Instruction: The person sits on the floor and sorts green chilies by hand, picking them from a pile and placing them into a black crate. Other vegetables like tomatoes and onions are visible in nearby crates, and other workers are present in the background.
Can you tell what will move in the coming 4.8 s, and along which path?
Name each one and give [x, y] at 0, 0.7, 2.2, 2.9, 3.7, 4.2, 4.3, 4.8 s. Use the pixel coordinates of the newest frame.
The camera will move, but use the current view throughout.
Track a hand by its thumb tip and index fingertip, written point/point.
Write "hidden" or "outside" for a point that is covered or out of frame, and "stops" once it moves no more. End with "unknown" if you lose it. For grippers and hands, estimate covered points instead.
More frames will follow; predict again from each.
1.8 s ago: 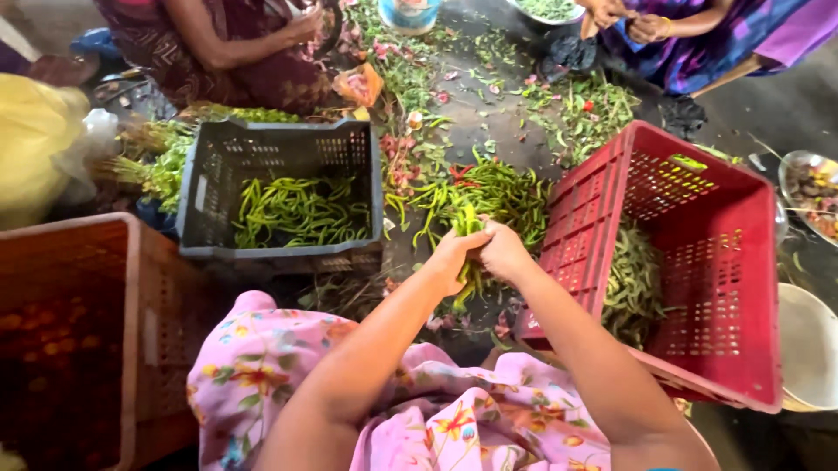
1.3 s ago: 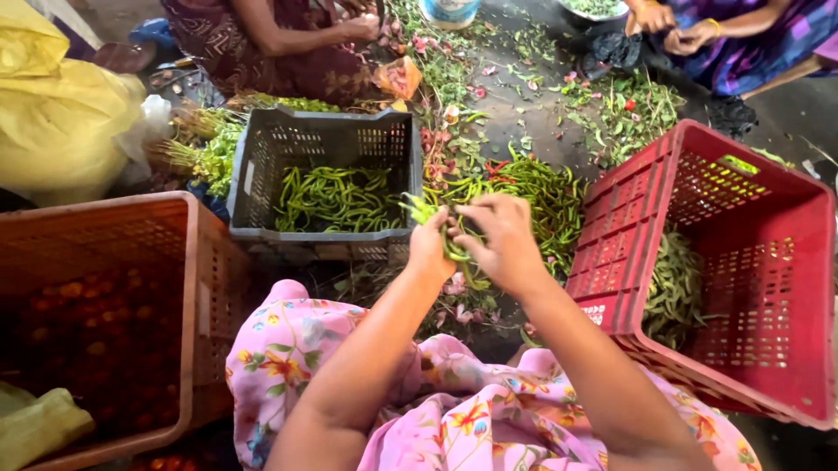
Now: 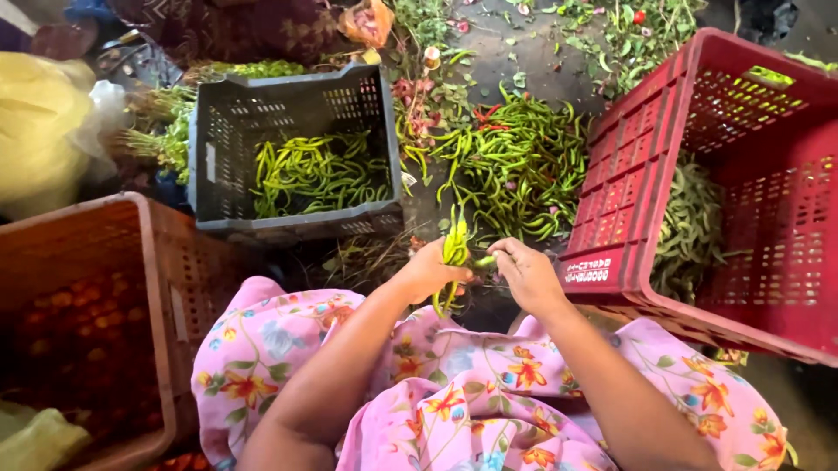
bunch of green chilies: [454, 253] [454, 245] [451, 240] [462, 242] [466, 239] [450, 225] [455, 231] [476, 244]
left hand: [471, 273]/[469, 257] [478, 264]/[472, 251] [476, 254]/[472, 245] [474, 251]/[483, 245] [477, 251]/[480, 247] [466, 240]/[472, 233] [469, 242]/[475, 236] [486, 266]/[490, 265]
right hand: [497, 257]/[491, 253] [497, 267]/[495, 254] [496, 264]/[492, 250] [553, 226]/[553, 227] [501, 256]/[502, 255] [495, 291]/[494, 272] [495, 288]/[495, 262] [491, 262]/[492, 256]

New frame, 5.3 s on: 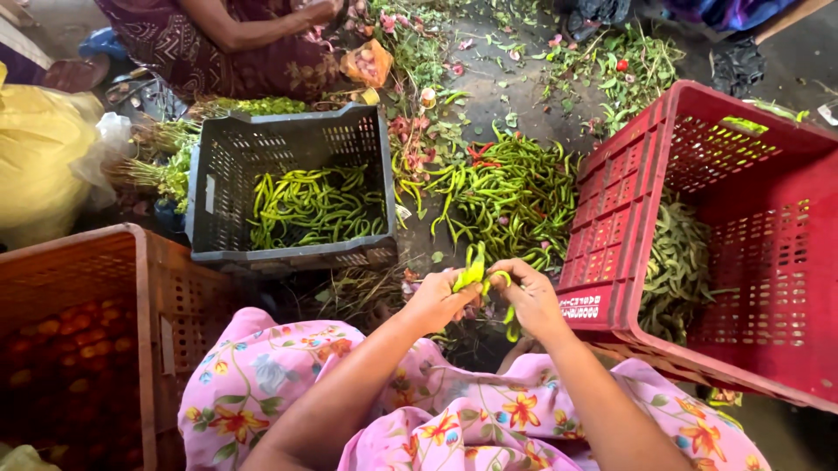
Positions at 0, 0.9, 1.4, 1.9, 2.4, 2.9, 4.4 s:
bunch of green chilies: [475, 273] [495, 299] [475, 279] [484, 288] [492, 278] [489, 275] [512, 287]
left hand: [479, 288]/[480, 293] [492, 306]/[497, 306] [479, 293]/[482, 301] [486, 302]/[487, 308] [473, 283]/[479, 283] [475, 285]/[478, 296] [487, 288]/[488, 285]
right hand: [495, 281]/[492, 276] [509, 267]/[501, 271] [496, 269]/[494, 275] [498, 271]/[497, 270] [526, 255]/[522, 261] [518, 273]/[516, 268] [512, 267]/[508, 270]

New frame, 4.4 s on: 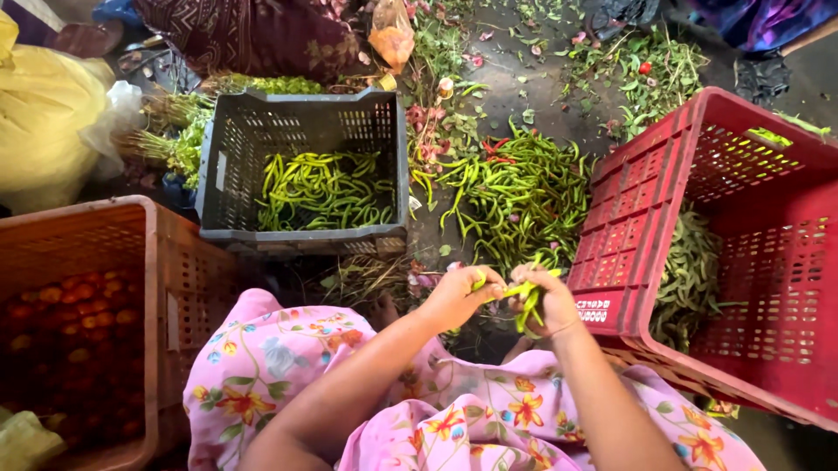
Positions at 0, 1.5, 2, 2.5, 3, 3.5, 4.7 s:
bunch of green chilies: [524, 293] [507, 299] [508, 304] [498, 293] [507, 291] [494, 313] [512, 291]
left hand: [498, 291]/[500, 289] [484, 285]/[485, 289] [474, 263]/[490, 261] [480, 290]/[479, 279] [482, 284]/[484, 285] [474, 278]/[474, 282] [483, 308]/[479, 295]
right hand: [524, 273]/[520, 275] [504, 274]/[500, 276] [493, 283]/[491, 285] [489, 301]/[491, 287] [497, 300]/[493, 289] [480, 306]/[478, 303] [505, 283]/[506, 281]

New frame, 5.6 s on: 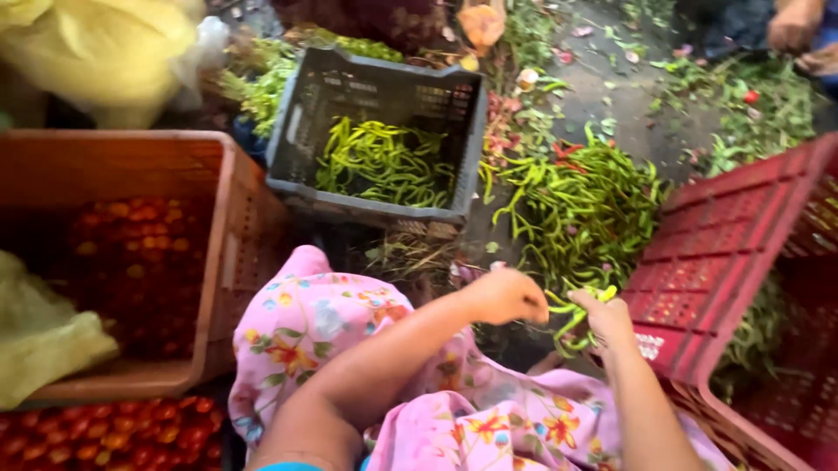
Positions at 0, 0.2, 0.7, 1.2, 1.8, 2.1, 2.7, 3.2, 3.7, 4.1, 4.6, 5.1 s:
bunch of green chilies: [581, 311] [562, 251] hidden hidden hidden hidden hidden hidden hidden hidden hidden hidden
bunch of green chilies: hidden hidden hidden hidden [631, 216] [648, 224] [540, 307] [525, 266] [508, 282] [519, 306] [500, 283] [484, 276]
left hand: [535, 313]/[541, 311] [515, 330]/[519, 323] [499, 322]/[494, 300] [487, 321]/[483, 305] [514, 304]/[512, 290] [543, 278]/[544, 267] [541, 300]/[542, 292] [549, 289]/[543, 276] [521, 262]/[522, 261] [541, 310]/[541, 296] [515, 302]/[516, 290] [477, 291]/[492, 281]
right hand: [573, 285]/[574, 283] [545, 233]/[550, 227] [536, 221]/[537, 211] [525, 264]/[515, 247] [613, 224]/[623, 211] [634, 228]/[647, 213] [525, 325]/[531, 299] [533, 300]/[554, 253] [572, 290]/[565, 275] [557, 297]/[561, 285] [535, 295]/[539, 290] [443, 282]/[440, 272]

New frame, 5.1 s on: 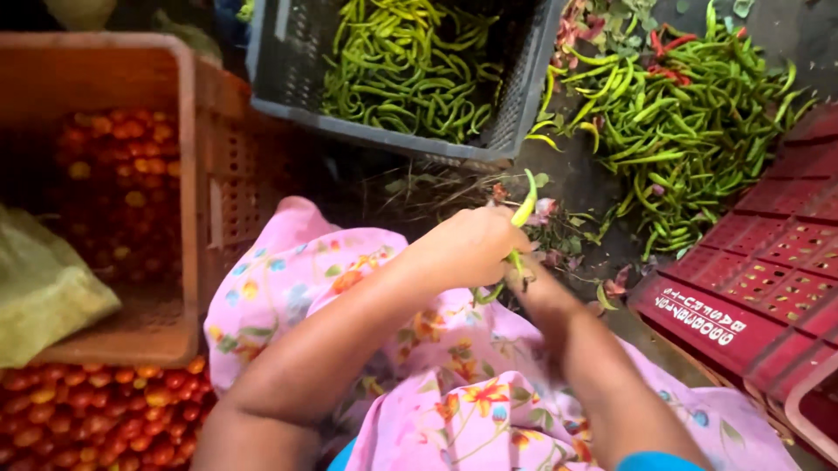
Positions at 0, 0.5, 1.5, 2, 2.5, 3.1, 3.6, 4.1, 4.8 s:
bunch of green chilies: [516, 249] [495, 238] [470, 248] [498, 229] [541, 256] [540, 242] [577, 254] [603, 279] [603, 272]
pair of long pale green chilies: hidden [536, 233] outside hidden hidden hidden hidden hidden hidden
left hand: [505, 269]/[526, 255] [516, 245]/[514, 234] [494, 239]/[495, 240] [514, 221]/[518, 221] [542, 203]/[540, 219] [570, 241]/[577, 235] [592, 275]/[584, 267] [609, 300]/[614, 294] [602, 280]/[604, 282]
right hand: [469, 232]/[466, 219] [537, 250]/[528, 246] [821, 295]/[809, 285] unknown

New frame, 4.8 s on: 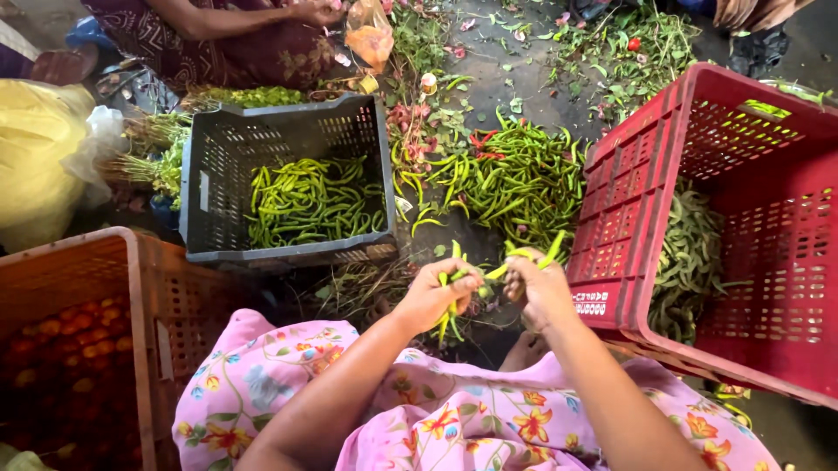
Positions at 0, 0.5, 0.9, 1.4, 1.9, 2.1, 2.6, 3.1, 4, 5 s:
bunch of green chilies: [477, 279] [482, 277] [485, 279] [484, 279] [486, 290] [458, 279] [482, 276] [471, 282] [498, 277] [475, 289]
left hand: [472, 281]/[477, 283] [485, 295]/[477, 286] [488, 294]/[491, 289] [486, 289]/[487, 281] [473, 288]/[481, 289] [461, 267]/[466, 276] [469, 268]/[472, 269] [454, 253]/[451, 225] [477, 302]/[487, 291] [473, 289]/[474, 287]
right hand: [509, 261]/[509, 263] [506, 267]/[505, 263] [516, 266]/[508, 264] [493, 274]/[493, 270] [506, 328]/[509, 327] [488, 328]/[483, 318] [505, 270]/[501, 271] [470, 299]/[468, 288] [503, 267]/[501, 273] [485, 305]/[484, 300]

